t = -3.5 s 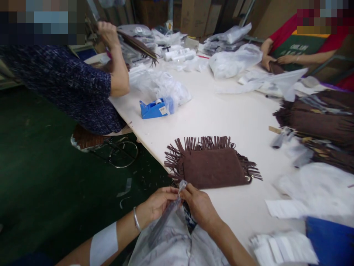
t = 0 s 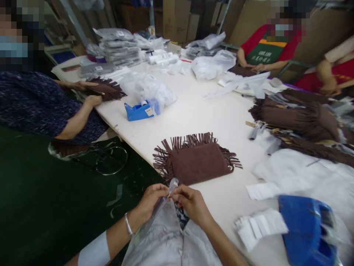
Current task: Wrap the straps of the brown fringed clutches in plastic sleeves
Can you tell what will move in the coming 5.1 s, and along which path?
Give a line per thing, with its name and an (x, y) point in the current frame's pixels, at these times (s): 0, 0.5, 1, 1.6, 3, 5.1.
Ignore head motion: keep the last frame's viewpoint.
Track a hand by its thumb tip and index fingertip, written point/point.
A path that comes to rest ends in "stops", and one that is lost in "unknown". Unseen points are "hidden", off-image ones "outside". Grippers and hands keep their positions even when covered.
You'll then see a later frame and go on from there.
right hand: (177, 197)/(173, 197) (174, 192)/(168, 193) (174, 193)/(170, 189) (176, 196)/(175, 187) (174, 200)/(176, 195) (169, 196)/(167, 193)

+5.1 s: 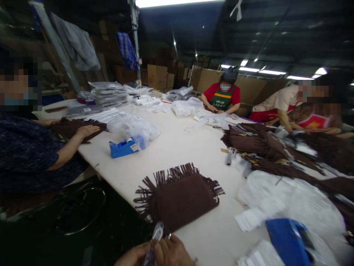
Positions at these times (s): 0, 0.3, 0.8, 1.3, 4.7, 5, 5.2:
clear plastic sleeve with strap: (154, 240) (153, 249) (154, 247) (154, 242) hidden (152, 241) (152, 244)
left hand: (162, 238)/(163, 242) (156, 243)/(155, 247) (156, 246)/(154, 245) (156, 240)/(156, 244) unknown
right hand: (156, 245)/(154, 242) (159, 251)/(155, 246) (160, 250)/(156, 251) (162, 241)/(159, 245) unknown

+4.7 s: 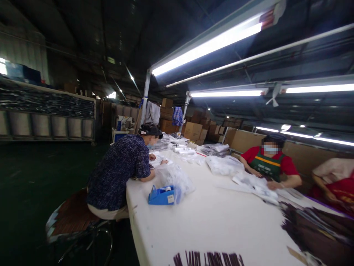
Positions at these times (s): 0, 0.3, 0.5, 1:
brown fringed clutch: (207, 261) (207, 261) (207, 261) outside

